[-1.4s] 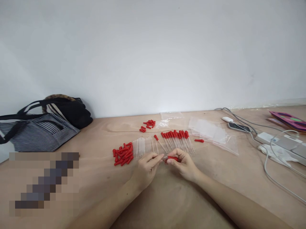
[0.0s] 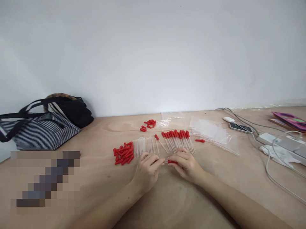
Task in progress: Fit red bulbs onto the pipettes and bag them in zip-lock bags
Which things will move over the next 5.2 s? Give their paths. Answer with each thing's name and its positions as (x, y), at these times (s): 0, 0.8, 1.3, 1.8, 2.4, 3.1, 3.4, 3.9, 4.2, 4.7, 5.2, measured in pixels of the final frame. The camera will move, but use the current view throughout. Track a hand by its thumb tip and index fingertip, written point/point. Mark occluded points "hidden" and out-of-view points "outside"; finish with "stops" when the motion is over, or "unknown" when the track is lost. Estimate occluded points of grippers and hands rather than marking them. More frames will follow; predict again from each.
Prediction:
red rubber bulb: (173, 162) (165, 147) hidden hidden (161, 134) stops
clear glass pipette: (164, 162) (157, 151) hidden hidden (165, 143) stops
red rubber bulb: (200, 141) (200, 141) (200, 141) (201, 140) (201, 140) (175, 155) (173, 158) (175, 160) (175, 161) (175, 162) (174, 164)
clear glass pipette: hidden hidden hidden hidden hidden (163, 156) (162, 159) (164, 160) (166, 162) stops
left hand: (161, 162)/(166, 161) (158, 151)/(160, 152) (165, 135)/(163, 133) (167, 134)/(165, 131) (159, 143)/(156, 144) (155, 158)/(159, 158) (156, 161)/(162, 161) (158, 162)/(165, 161) (156, 163)/(164, 162) (158, 165)/(165, 163) (159, 166)/(166, 165)
right hand: (171, 165)/(166, 163) (179, 153)/(179, 143) (202, 137)/(201, 138) (199, 141)/(199, 141) (199, 139)/(199, 141) (172, 158)/(170, 155) (171, 161)/(166, 158) (171, 161)/(168, 161) (171, 163)/(169, 163) (171, 164)/(169, 164) (169, 166)/(168, 165)

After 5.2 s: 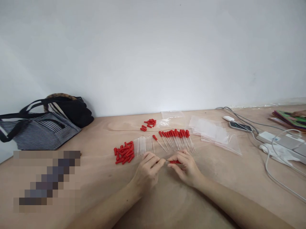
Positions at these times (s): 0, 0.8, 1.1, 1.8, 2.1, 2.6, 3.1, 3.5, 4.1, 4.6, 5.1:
red rubber bulb: (175, 162) (170, 149) (155, 133) (162, 130) stops
clear glass pipette: (166, 162) (162, 156) (153, 142) (164, 142) stops
glass pipette with red bulb: (159, 142) (159, 142) (159, 142) (158, 138) (158, 136) (161, 141) stops
red rubber bulb: hidden hidden hidden hidden hidden hidden hidden hidden (174, 162) (177, 153) (181, 150)
left hand: (159, 165)/(167, 164) (161, 158)/(162, 163) (153, 140)/(154, 138) (160, 137)/(160, 132) (157, 138)/(156, 134) (162, 141)/(160, 142) (135, 140)/(135, 141) (133, 148)/(130, 150) (167, 150)/(168, 152) (157, 143)/(154, 142) (157, 143)/(154, 151)
right hand: (169, 165)/(169, 164) (177, 157)/(175, 141) (182, 151)/(180, 146) (182, 150)/(179, 147) (182, 150)/(180, 148) (182, 150)/(180, 148) (182, 151)/(179, 149) (181, 151)/(179, 150) (172, 158)/(170, 154) (176, 153)/(175, 149) (177, 154)/(178, 149)

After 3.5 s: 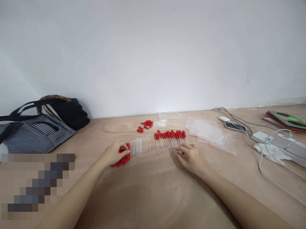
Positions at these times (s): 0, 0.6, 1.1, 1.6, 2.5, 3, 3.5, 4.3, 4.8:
red rubber bulb: hidden (170, 165) (173, 154) (177, 152) (166, 161) (166, 162) (165, 164) (168, 164) (153, 135)
clear glass pipette: hidden hidden hidden (153, 143) (157, 162) (157, 163) (158, 164) (159, 165) (149, 142)
left hand: (129, 151)/(126, 152) (163, 152)/(164, 154) (153, 144)/(151, 144) (153, 145)/(150, 153) (148, 162)/(157, 160) (147, 164)/(156, 162) (148, 166)/(158, 164) (155, 167)/(161, 166) (150, 143)/(150, 147)
right hand: (177, 152)/(175, 151) (168, 160)/(166, 155) (172, 154)/(171, 151) (173, 155)/(174, 151) (166, 163)/(164, 161) (165, 164)/(164, 165) (164, 166)/(162, 166) (163, 167)/(162, 166) (175, 154)/(174, 147)

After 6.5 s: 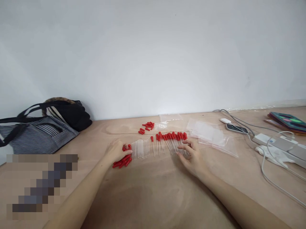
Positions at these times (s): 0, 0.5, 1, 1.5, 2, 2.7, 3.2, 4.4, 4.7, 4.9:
red rubber bulb: hidden hidden (116, 153) (117, 154) (160, 160) (170, 160) (173, 156) (172, 163) stops
clear glass pipette: hidden hidden hidden hidden hidden hidden (151, 152) (162, 164) stops
left hand: (131, 150)/(127, 151) (126, 150)/(125, 150) (123, 155)/(121, 158) (120, 157)/(121, 159) (156, 162)/(157, 162) (152, 144)/(150, 144) (151, 150)/(153, 153) (156, 166)/(162, 167) stops
right hand: (179, 153)/(178, 148) (179, 153)/(178, 150) (179, 154)/(177, 150) (177, 156)/(175, 154) (170, 166)/(164, 156) (172, 163)/(166, 159) (171, 158)/(170, 156) (171, 166)/(167, 165) stops

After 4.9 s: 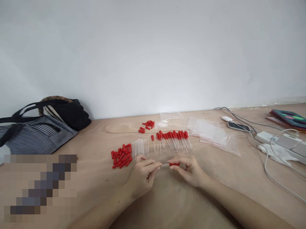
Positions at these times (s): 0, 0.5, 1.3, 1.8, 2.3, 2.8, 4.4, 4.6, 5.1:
red rubber bulb: (174, 164) (175, 165) (152, 138) stops
clear glass pipette: (164, 165) (165, 167) (153, 150) (152, 147) stops
red rubber bulb: hidden hidden hidden hidden (116, 147) (149, 157) (172, 159) (174, 154) (173, 157)
clear glass pipette: hidden hidden hidden hidden hidden hidden (143, 149) (155, 161) (163, 158)
left hand: (158, 168)/(164, 168) (160, 169)/(165, 170) (151, 146)/(152, 147) (144, 140)/(143, 141) (125, 146)/(121, 149) (149, 160)/(146, 158) (148, 144)/(144, 149) (160, 154)/(157, 158) (162, 161)/(164, 161)
right hand: (172, 167)/(167, 165) (169, 170)/(166, 163) (177, 157)/(176, 148) (178, 157)/(176, 149) (177, 159)/(175, 151) (175, 164)/(168, 153) (172, 162)/(168, 159) (173, 158)/(170, 154) (176, 158)/(176, 154)

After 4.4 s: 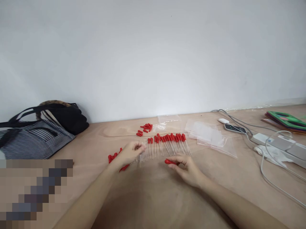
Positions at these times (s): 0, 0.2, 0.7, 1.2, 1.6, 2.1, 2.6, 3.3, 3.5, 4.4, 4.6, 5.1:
red rubber bulb: (170, 162) (171, 158) (170, 160) (171, 163) (171, 164) (172, 164) (170, 170) (172, 168) (172, 170) (159, 137) hidden hidden
clear glass pipette: (141, 153) (152, 165) (161, 162) (162, 165) (163, 165) (163, 165) (163, 169) (163, 169) (164, 170) (161, 149) hidden hidden
left hand: (146, 147)/(142, 153) (157, 158)/(154, 161) (159, 164)/(161, 165) (159, 166)/(163, 167) (159, 167)/(164, 167) (159, 167)/(164, 167) (160, 169)/(165, 171) (159, 169)/(164, 171) (160, 170)/(165, 173) (162, 142)/(162, 142) (163, 143)/(163, 138) (163, 142)/(164, 140)
right hand: (170, 166)/(165, 162) (171, 162)/(167, 158) (173, 161)/(173, 157) (170, 166)/(170, 161) (170, 167)/(170, 164) (168, 168)/(168, 165) (168, 173)/(164, 172) (169, 173)/(164, 171) (167, 174)/(164, 172) (178, 150)/(180, 146) stops

